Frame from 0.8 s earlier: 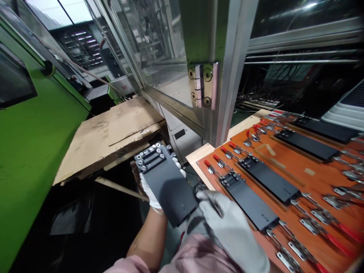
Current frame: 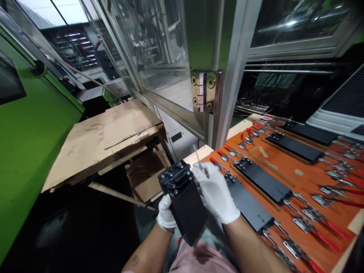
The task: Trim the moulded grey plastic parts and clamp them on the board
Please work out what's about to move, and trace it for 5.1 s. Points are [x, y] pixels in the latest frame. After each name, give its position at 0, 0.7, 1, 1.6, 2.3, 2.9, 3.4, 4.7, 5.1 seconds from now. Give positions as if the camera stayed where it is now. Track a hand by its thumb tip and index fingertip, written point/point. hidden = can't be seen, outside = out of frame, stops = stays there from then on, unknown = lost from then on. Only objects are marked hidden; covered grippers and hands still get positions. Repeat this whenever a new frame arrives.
grey moulded plastic part: [184, 202] [180, 194] [180, 196] [181, 198] [183, 198] [187, 198] [180, 185] hidden [168, 177]
thin metal trimming tool: [200, 162] [190, 188] [192, 184] [192, 182] [190, 178] [192, 172] [177, 184] [190, 193] [190, 195]
left hand: [171, 194]/[178, 188] [169, 185]/[179, 180] [169, 185]/[181, 180] [169, 186]/[182, 180] [173, 186]/[183, 180] [177, 187]/[183, 181] [173, 183]/[176, 182] unknown
right hand: [194, 168]/[193, 171] [195, 186]/[190, 192] [196, 190]/[190, 196] [198, 190]/[192, 196] [195, 181]/[189, 188] [194, 173]/[190, 181] [185, 190]/[180, 199] [196, 206]/[191, 208] [198, 204]/[197, 215]

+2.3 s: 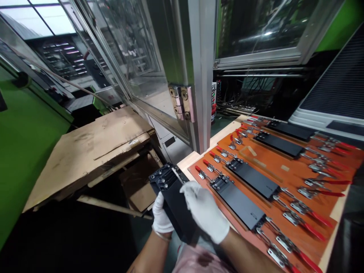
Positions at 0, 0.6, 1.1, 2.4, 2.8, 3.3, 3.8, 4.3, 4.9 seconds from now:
grey moulded plastic part: [175, 203] [179, 203] [173, 190] hidden [160, 183] [171, 196] [179, 202] [185, 208] [182, 228]
thin metal trimming tool: [182, 182] [183, 176] [169, 189] [182, 197] [183, 199] [178, 188] [186, 177] [199, 168] [214, 176]
right hand: [187, 185]/[181, 192] [186, 177]/[182, 185] [176, 195]/[172, 204] [188, 210]/[184, 213] [191, 208]/[190, 219] [180, 197]/[178, 208] [180, 187]/[186, 197] [186, 179]/[193, 180] [203, 189]/[203, 193]

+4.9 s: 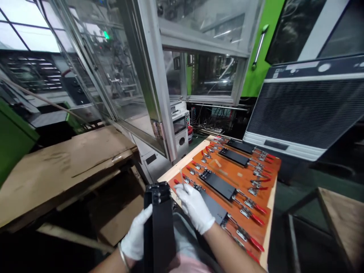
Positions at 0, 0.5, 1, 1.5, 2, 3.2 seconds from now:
grey moulded plastic part: [160, 227] [131, 226] [123, 218] [120, 219] [125, 217] [132, 210]
thin metal trimming tool: [183, 180] [165, 224] [158, 216] [142, 235] [137, 244] [147, 225]
left hand: [155, 205]/[167, 208] [102, 209]/[131, 189] [95, 208]/[126, 186] [97, 212]/[120, 193] [107, 204]/[136, 191] [115, 199]/[142, 188]
right hand: [174, 190]/[176, 196] [153, 238]/[155, 227] [143, 237]/[145, 221] [158, 232]/[145, 236] [151, 230]/[148, 239] [156, 226]/[150, 236]

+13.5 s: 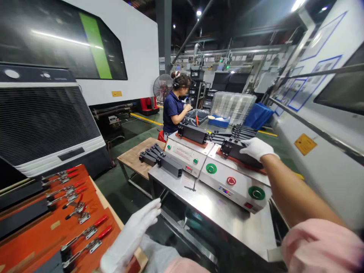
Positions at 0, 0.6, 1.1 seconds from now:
grey moulded plastic part: [242, 153] [250, 154] [250, 154]
left hand: [158, 209]/[160, 201] [215, 185]/[210, 171] [215, 187]/[212, 174]
right hand: [240, 143]/[242, 147] [260, 195]/[258, 197] [255, 194]/[256, 197]

